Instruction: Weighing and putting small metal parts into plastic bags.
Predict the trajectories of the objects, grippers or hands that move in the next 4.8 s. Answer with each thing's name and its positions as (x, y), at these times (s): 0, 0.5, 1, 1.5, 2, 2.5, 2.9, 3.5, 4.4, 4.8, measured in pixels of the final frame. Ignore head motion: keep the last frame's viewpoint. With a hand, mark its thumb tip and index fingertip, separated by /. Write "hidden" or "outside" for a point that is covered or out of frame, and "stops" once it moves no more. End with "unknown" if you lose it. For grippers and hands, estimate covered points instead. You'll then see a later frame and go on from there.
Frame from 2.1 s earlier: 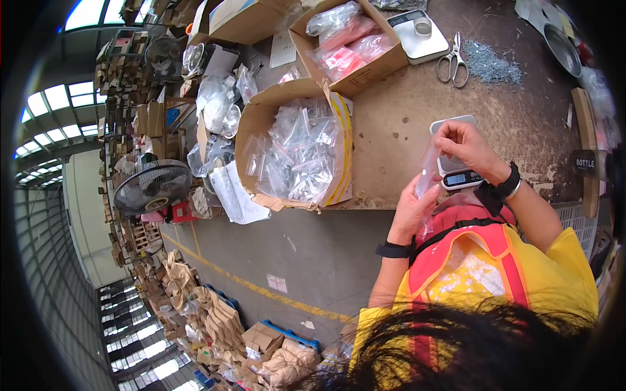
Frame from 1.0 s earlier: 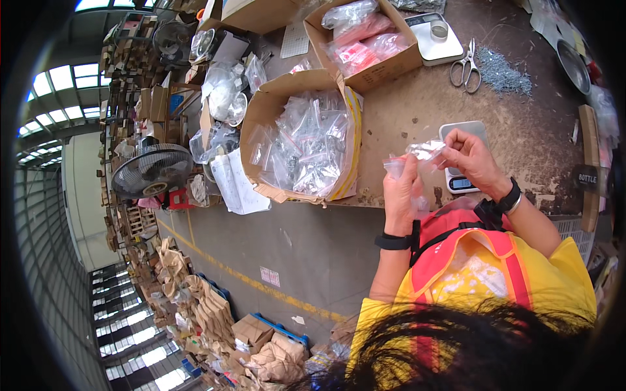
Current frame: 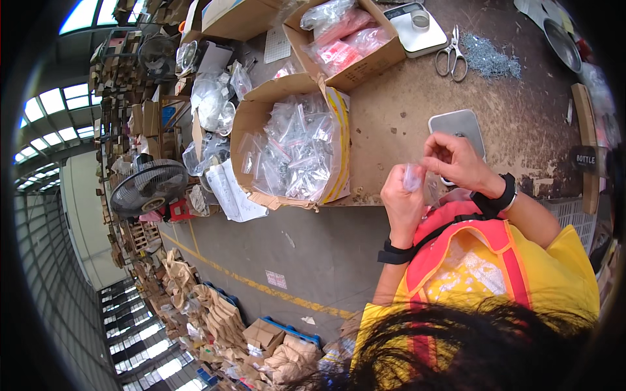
small clear round cup: (459, 138) (458, 141) (447, 157) (435, 166) (431, 132) (512, 70) (517, 82) (453, 137) (459, 137) (459, 137)
bunch of empty clear zip bags: (415, 181) (389, 178) (403, 179) (409, 182) (399, 166) (390, 176) (389, 174) (398, 181) (402, 176) (403, 177)
small clear zip bag: (430, 182) (403, 161) (405, 164) (421, 165) (412, 160) (406, 164) (409, 163) (415, 173) (419, 167) (419, 168)
left hand: (419, 168)/(415, 173) (394, 166)/(391, 164) (405, 171)/(398, 172) (416, 173)/(412, 170) (404, 159)/(405, 157) (397, 164)/(401, 159) (398, 165)/(404, 164) (406, 170)/(412, 167) (410, 166)/(408, 165) (413, 167)/(410, 161)
right hand: (424, 162)/(429, 156) (458, 158)/(459, 128) (447, 171)/(445, 138) (429, 182)/(430, 152) (424, 151)/(439, 137) (515, 83)/(518, 64) (512, 90)/(519, 75) (457, 160)/(446, 144) (429, 160)/(427, 150) (426, 163)/(425, 156)

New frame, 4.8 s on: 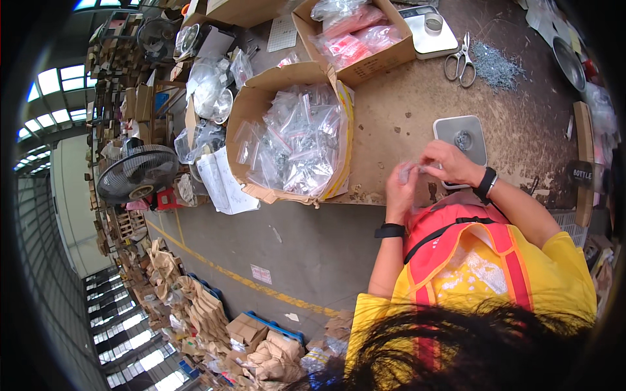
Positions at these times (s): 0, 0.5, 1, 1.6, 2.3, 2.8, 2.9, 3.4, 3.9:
bunch of empty clear zip bags: (404, 177) (344, 180) (428, 169) (397, 187) (408, 171) (421, 176) (421, 175) (372, 181) (372, 184)
small clear zip bag: (422, 169) (384, 154) hidden hidden hidden hidden hidden hidden hidden
small clear zip bag: hidden hidden (437, 158) (465, 141) (446, 168) (441, 177) (438, 172) (390, 161) (393, 166)
left hand: (415, 168)/(412, 162) (352, 158)/(350, 156) (441, 161)/(448, 164) (404, 166)/(408, 165) (429, 166)/(423, 163) (434, 169)/(429, 171) (438, 167)/(433, 169) (382, 163)/(382, 166) (384, 169)/(383, 171)
right hand: (429, 165)/(429, 158) (452, 126)/(454, 125) (449, 167)/(445, 151) (477, 122)/(475, 122) (458, 154)/(457, 152) (439, 172)/(446, 166) (444, 168)/(450, 165) (492, 96)/(499, 91) (491, 117)/(491, 114)

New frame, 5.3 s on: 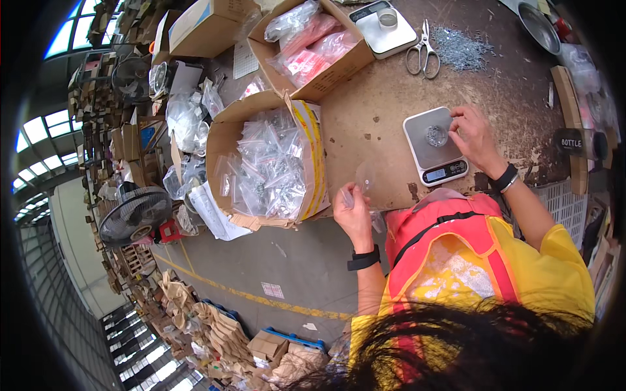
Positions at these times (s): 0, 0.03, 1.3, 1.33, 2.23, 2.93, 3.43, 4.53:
small clear round cup: (436, 136) (436, 136) (436, 136) (436, 136) (436, 136) (418, 167) (410, 161) (484, 68)
bunch of empty clear zip bags: (349, 199) (349, 200) (349, 197) (349, 197) (355, 194) (378, 174) (394, 178) (370, 178)
small clear zip bag: (365, 180) (365, 180) (365, 176) (366, 176) (366, 176) (386, 157) (397, 157) (388, 161)
left hand: (356, 186)/(357, 185) (356, 186)/(356, 185) (359, 185)/(356, 190) (359, 185)/(356, 189) (362, 184)/(359, 190) (382, 167)/(376, 167) (398, 173)/(393, 165) (381, 171)/(380, 171)
right hand: (456, 133)/(459, 129) (455, 135)/(458, 130) (466, 131)/(469, 107) (463, 135)/(466, 108) (443, 137)/(448, 134) (420, 179)/(414, 151) (408, 171)/(413, 150) (478, 72)/(485, 56)

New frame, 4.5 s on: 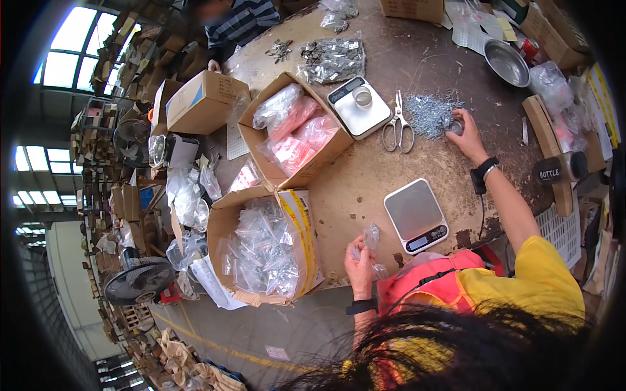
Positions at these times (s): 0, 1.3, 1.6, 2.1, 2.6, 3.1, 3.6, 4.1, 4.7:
small clear round cup: (455, 126) (417, 205) (417, 205) (417, 205) (417, 205) (417, 205) (417, 205) (417, 205) (414, 210)
bunch of empty clear zip bags: (357, 254) (363, 255) (370, 252) (370, 253) (264, 312) (399, 271) (391, 276) (387, 274) (382, 273)
small clear zip bag: (372, 237) (379, 243) (383, 242) (383, 241) hidden hidden hidden hidden hidden
left hand: (366, 246)/(365, 246) (370, 245)/(371, 243) (377, 243)/(377, 240) (377, 244)/(378, 243) (246, 294)/(243, 293) (404, 258)/(409, 260) (391, 255)/(396, 257) (376, 250)/(382, 250) (361, 251)/(368, 250)
right hand: (450, 132)/(455, 113) (388, 237)/(387, 232) (390, 236)/(387, 228) (393, 235)/(392, 232) (420, 191)/(421, 187) (451, 153)/(457, 141) (443, 125)/(445, 123) (423, 197)/(423, 193) (416, 218)/(408, 201)

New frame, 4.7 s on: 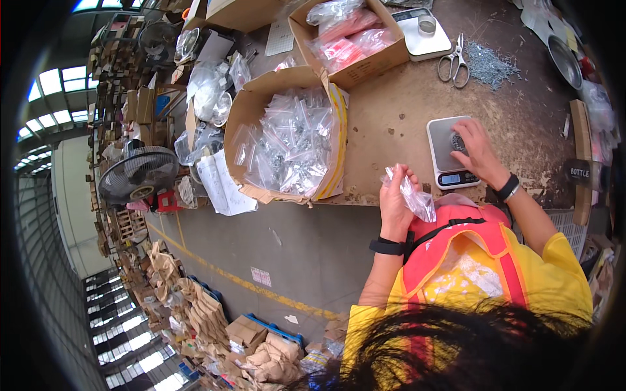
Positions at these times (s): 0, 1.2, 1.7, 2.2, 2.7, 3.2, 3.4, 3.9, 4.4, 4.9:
small clear round cup: (458, 143) (458, 145) (459, 143) (461, 141) (434, 169) (432, 160) (422, 149) (515, 102) (503, 80) (506, 91)
bunch of empty clear zip bags: (413, 196) (415, 171) (404, 165) (374, 174) (413, 171) (414, 173) (410, 173) (391, 168) (394, 166) (388, 170)
small clear zip bag: hidden (433, 163) (430, 161) (388, 155) (416, 154) (421, 157) (416, 163) (404, 159) stops
left hand: (396, 166)/(404, 167) (433, 165)/(428, 167) (421, 157)/(416, 152) (379, 162)/(373, 163) (415, 164)/(411, 159) (420, 163)/(417, 164) (418, 164)/(416, 164) (397, 162)/(395, 155) (405, 156)/(406, 157) (398, 160)/(400, 163)
right hand: (457, 152)/(455, 131) (439, 155)/(436, 141) (443, 155)/(453, 153) (458, 155)/(463, 121) (433, 180)/(431, 152) (429, 175)/(433, 148) (414, 170)/(434, 146) (504, 106)/(515, 97) (494, 82)/(504, 74) (502, 97)/(509, 82)

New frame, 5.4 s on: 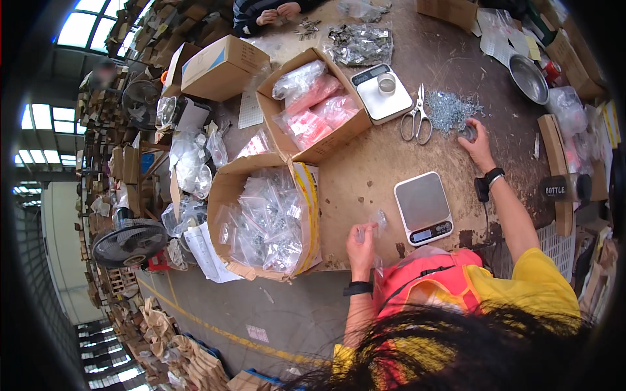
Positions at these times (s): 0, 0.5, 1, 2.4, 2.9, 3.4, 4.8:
small clear round cup: (468, 132) (429, 198) stops
right hand: (461, 139)/(469, 121) (434, 205)/(436, 179) (456, 122)/(459, 113) (436, 191)/(434, 190) (451, 154)/(449, 154) (434, 191)/(433, 190) (439, 181)/(439, 184)

